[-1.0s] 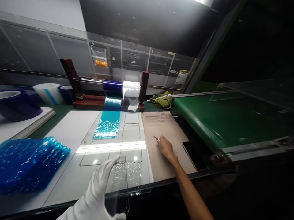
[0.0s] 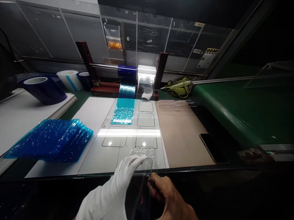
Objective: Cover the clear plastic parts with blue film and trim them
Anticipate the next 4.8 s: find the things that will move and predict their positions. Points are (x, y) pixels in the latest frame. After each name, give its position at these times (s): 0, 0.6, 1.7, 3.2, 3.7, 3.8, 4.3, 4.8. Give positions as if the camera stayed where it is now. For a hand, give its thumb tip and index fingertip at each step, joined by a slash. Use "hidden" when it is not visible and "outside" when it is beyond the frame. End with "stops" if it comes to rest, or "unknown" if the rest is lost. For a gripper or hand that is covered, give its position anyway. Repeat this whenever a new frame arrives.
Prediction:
slim utility knife: (151, 181) hidden (182, 136) stops
clear plastic panel: (139, 189) (149, 193) (137, 161) (141, 137) stops
clear plastic panel: hidden hidden hidden (169, 115) (159, 23) outside hidden hidden
left hand: (138, 199)/(143, 159) (145, 202)/(148, 151) (126, 142)/(156, 147) unknown
right hand: outside/(150, 197) outside/(164, 206) (145, 168)/(145, 132) (177, 119)/(180, 117) (195, 49)/(192, 60) outside/(212, 15) unknown

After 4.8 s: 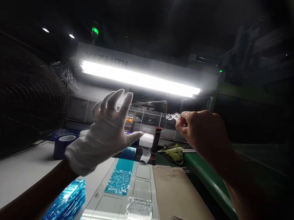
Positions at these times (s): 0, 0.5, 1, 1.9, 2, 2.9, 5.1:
clear plastic panel: (147, 114) (145, 109) (149, 103) (146, 113) (146, 115) (124, 181) hidden
left hand: (146, 135)/(132, 93) (135, 154)/(121, 115) (125, 147)/(104, 104) (140, 138)/(121, 92) (143, 134)/(137, 92) (118, 197)/(128, 153) unknown
right hand: (182, 122)/(186, 130) (178, 118)/(178, 123) (177, 112)/(179, 118) (180, 121)/(180, 130) (181, 123)/(179, 132) (165, 203)/(161, 155) outside

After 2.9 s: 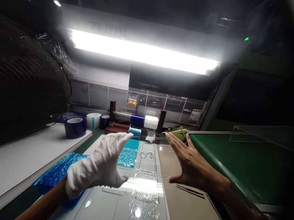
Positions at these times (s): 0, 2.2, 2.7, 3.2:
slim utility knife: (189, 191) (189, 191) (176, 184) (154, 216)
clear plastic panel: (129, 159) hidden (136, 209) outside
right hand: (170, 178)/(167, 135) outside (177, 187)/(176, 194) outside

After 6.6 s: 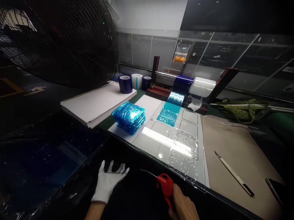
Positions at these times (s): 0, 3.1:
clear plastic panel: (113, 173) (190, 123)
left hand: (108, 160)/(114, 161) (162, 108)/(161, 110)
right hand: (175, 210)/(167, 192) (194, 118)/(188, 124)

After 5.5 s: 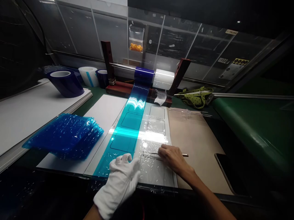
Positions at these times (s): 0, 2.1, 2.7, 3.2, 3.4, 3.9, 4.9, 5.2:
slim utility knife: (168, 154) hidden (160, 126) (186, 133) (190, 157) (172, 159) hidden hidden
left hand: (141, 179)/(138, 162) (125, 128)/(123, 117) (144, 135)/(143, 135) (144, 135)/(143, 134) (143, 146)/(141, 140) (146, 150)/(150, 145) (132, 106)/(129, 102) (131, 108)/(128, 100)

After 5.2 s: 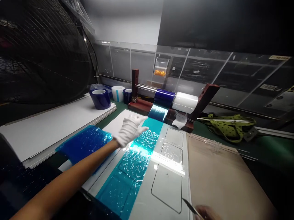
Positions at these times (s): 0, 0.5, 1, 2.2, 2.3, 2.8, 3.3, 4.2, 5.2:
slim utility knife: hidden (141, 182) (154, 187) (170, 201) (169, 185) (146, 147) (171, 177) (157, 213) (190, 185)
blue film-covered plastic panel: (117, 194) (117, 194) (116, 197) (85, 144) (85, 144) (85, 144) (85, 144) (85, 144) hidden
blue film-covered plastic panel: (135, 164) (135, 164) (135, 164) (135, 164) (135, 164) (135, 164) (136, 165) (127, 202) (80, 146)
left hand: (147, 130)/(145, 121) (105, 188)/(107, 184) (92, 200)/(87, 205) (67, 145)/(57, 135) (108, 163)/(109, 149) (130, 153)/(130, 147) (136, 180)/(129, 148) outside/(108, 177) (139, 154)/(138, 133)

